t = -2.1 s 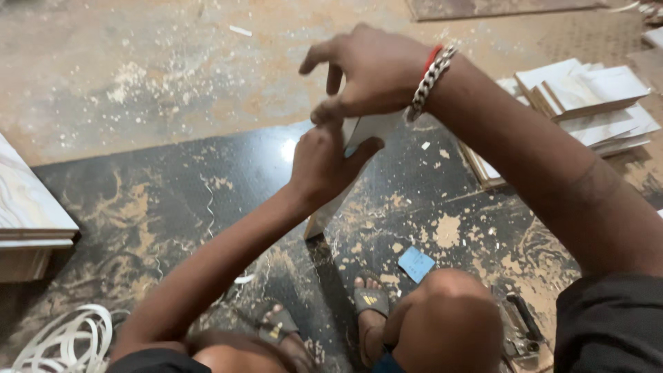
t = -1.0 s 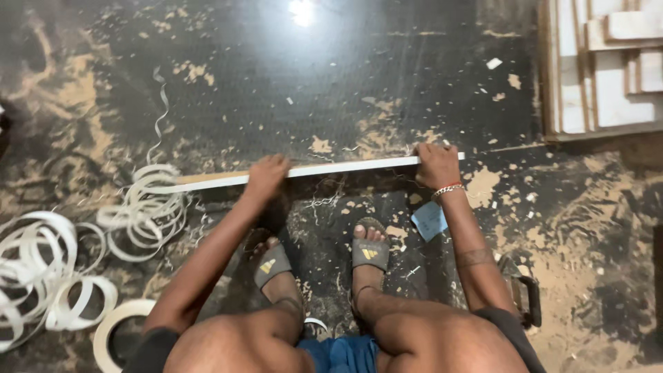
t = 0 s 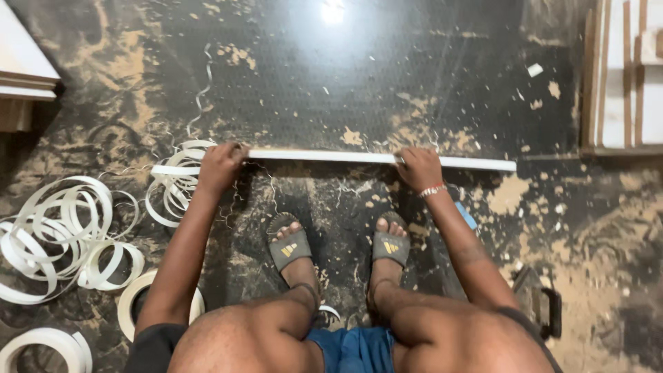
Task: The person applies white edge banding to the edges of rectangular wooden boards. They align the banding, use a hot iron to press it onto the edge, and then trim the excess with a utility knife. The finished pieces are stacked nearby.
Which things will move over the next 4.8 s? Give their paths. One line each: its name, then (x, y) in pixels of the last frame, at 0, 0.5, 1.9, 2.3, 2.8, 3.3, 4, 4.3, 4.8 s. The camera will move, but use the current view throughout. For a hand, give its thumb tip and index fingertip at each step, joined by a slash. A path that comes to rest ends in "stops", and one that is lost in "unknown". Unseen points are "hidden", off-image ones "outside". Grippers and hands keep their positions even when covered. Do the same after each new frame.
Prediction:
long white laminated wooden board: (337, 157) (339, 156) (378, 161) (370, 162) (382, 159) (384, 162) (384, 161) (382, 161) (365, 162)
metal iron with black handle: (539, 306) (539, 306) (526, 303) (519, 307) (533, 175) (515, 163) (521, 159) (528, 169) (453, 163)
white edge banding strip with coiled end: (192, 164) (260, 150) (292, 157) (277, 158) (285, 157) (293, 158) (290, 160) (285, 161) (280, 159)
left hand: (243, 149)/(255, 139) (247, 146)/(245, 140) (481, 161)/(475, 160) (475, 164)/(473, 162) (480, 162)/(476, 162) (480, 163)/(477, 162) (450, 159)/(453, 155) (455, 158)/(451, 154) (414, 160)/(413, 156)
right hand: (393, 163)/(396, 156) (391, 156)/(391, 153) (527, 277)/(542, 279) (536, 285)/(542, 288) (567, 156)/(568, 140) (532, 134)/(537, 112) (540, 128)/(549, 109) (559, 137)/(558, 122) (463, 142)/(472, 119)

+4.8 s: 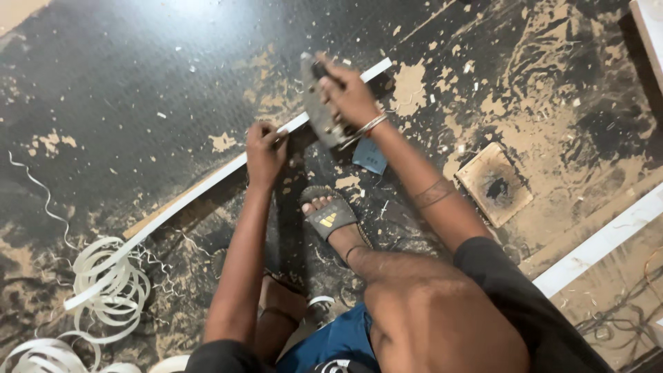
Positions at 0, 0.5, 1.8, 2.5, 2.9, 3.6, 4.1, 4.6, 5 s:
long white laminated wooden board: (243, 164) (239, 165) (248, 157) (234, 165) (211, 181) (222, 172) (217, 176) (212, 180) (197, 190)
metal iron with black handle: (327, 104) (373, 65) (356, 73) (328, 98) (232, 166) (386, 56) (365, 71) (232, 160) (212, 175)
white edge banding strip with coiled end: (150, 228) (144, 230) (127, 239) (116, 245) (110, 249) (117, 243) (110, 248) stops
left hand: (291, 126)/(286, 123) (284, 131)/(281, 126) (245, 158)/(242, 156) (233, 170)/(230, 164) (204, 185)/(200, 180) (204, 181)/(197, 180) (203, 182)/(199, 181) (201, 190)/(194, 185) (187, 207)/(180, 194)
right hand: (321, 77)/(313, 45) (374, 27)/outside (353, 35)/(345, 7) (320, 66)/(312, 36) (214, 146)/(202, 111) outside (365, 26)/outside (216, 136)/(204, 115) (198, 153)/(183, 129)

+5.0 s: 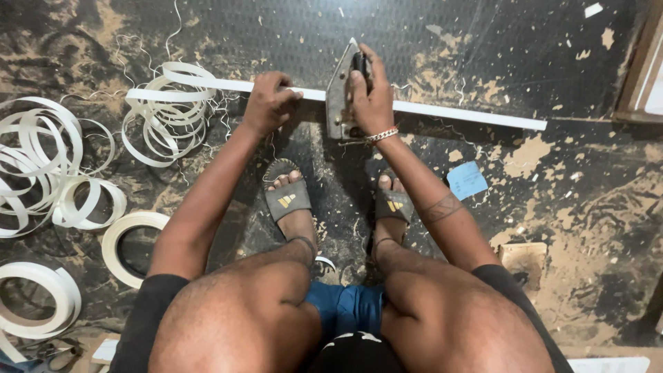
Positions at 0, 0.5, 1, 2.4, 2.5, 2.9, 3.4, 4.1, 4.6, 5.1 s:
long white laminated wooden board: (319, 96) (365, 104) (360, 105) (355, 104) (356, 104) (370, 106) (410, 109) (367, 107) (369, 104) (398, 108)
metal iron with black handle: (346, 95) (470, 110) (403, 97) (270, 94) (272, 94) (287, 85) (350, 93) (497, 106) (627, 149) (538, 262)
white edge banding strip with coiled end: (212, 83) (229, 94) (217, 92) (188, 102) (189, 102) (195, 95) (191, 104) (203, 100) (200, 88) (258, 92)
left hand: (296, 103)/(306, 88) (324, 104)/(326, 98) (281, 106)/(287, 96) (254, 90)/(256, 67) (252, 90)/(258, 66) (281, 97)/(278, 82) (279, 94)/(277, 87) (276, 100)/(270, 89) (268, 98)/(262, 84) (365, 107)/(366, 94)
right hand: (355, 68)/(361, 40) (505, 81)/(519, 59) (434, 67)/(436, 45) (289, 63)/(289, 33) (287, 62)/(288, 33) (301, 64)/(307, 35) (370, 66)/(373, 42) (509, 81)/(525, 63) (650, 121)/(655, 118) (555, 235)/(550, 253)

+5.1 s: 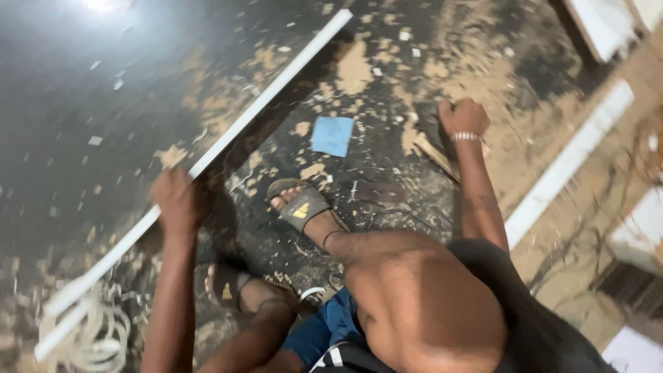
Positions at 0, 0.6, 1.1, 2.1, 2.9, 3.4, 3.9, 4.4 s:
long white laminated wooden board: (223, 147) (224, 145) (210, 159) (212, 157) (207, 165) (198, 167) (195, 170) (203, 162)
white edge banding strip with coiled end: (98, 271) (89, 275) (79, 284) (63, 312) (78, 293) stops
left hand: (199, 175)/(186, 168) (212, 150)/(208, 143) (161, 208)/(145, 202) (115, 248)/(108, 249) (158, 219)/(123, 202) (205, 164)/(194, 148) (193, 177)/(159, 167) (152, 218)/(98, 207)
right hand: (443, 90)/(458, 104) (285, 74)/(277, 70) (307, 58)/(299, 41) (331, 36)/(327, 22) (283, 34)/(307, 32) (154, 179)/(147, 132) (195, 184)/(157, 125) (284, 10)/outside

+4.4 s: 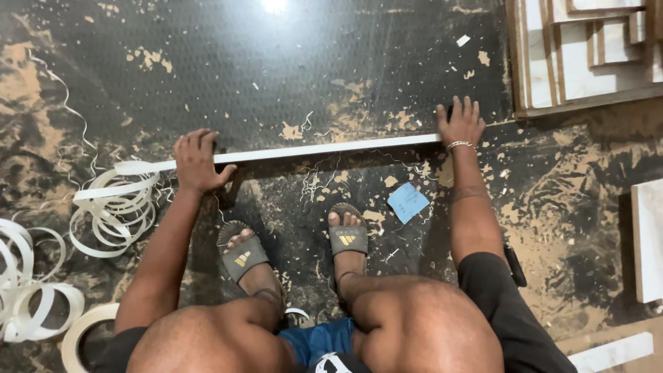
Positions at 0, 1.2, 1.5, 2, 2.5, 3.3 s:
long white laminated wooden board: (306, 151) (298, 151) stops
left hand: (240, 161)/(217, 126) (317, 155)/(308, 119) (271, 158)/(242, 132) (231, 160)/(209, 116) (253, 157)/(254, 129) (242, 161)/(219, 138)
right hand: (437, 100)/(457, 90) (262, 156)/(274, 97) (331, 137)/(354, 93) (451, 85)/(458, 76) (275, 135)/(298, 87) (347, 139)/(369, 97)

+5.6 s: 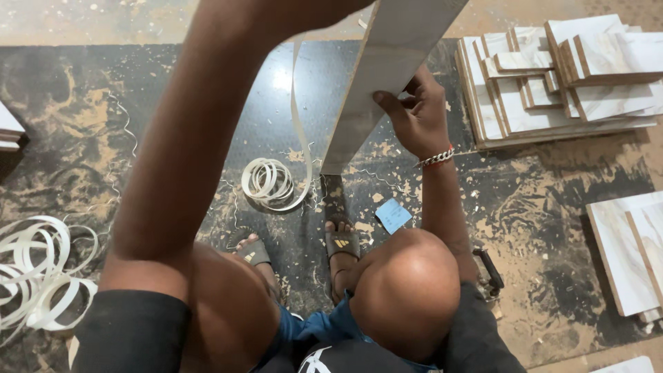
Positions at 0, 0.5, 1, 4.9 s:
long white laminated wooden board: (378, 73) (380, 48) (413, 67) (394, 79)
metal iron with black handle: (487, 271) (475, 270) (467, 270) (611, 53)
white edge banding strip with coiled end: hidden (361, 168) (336, 172) (270, 179)
right hand: (372, 92)/(384, 66) (488, 247)/(491, 247) (469, 245)/(478, 247) outside

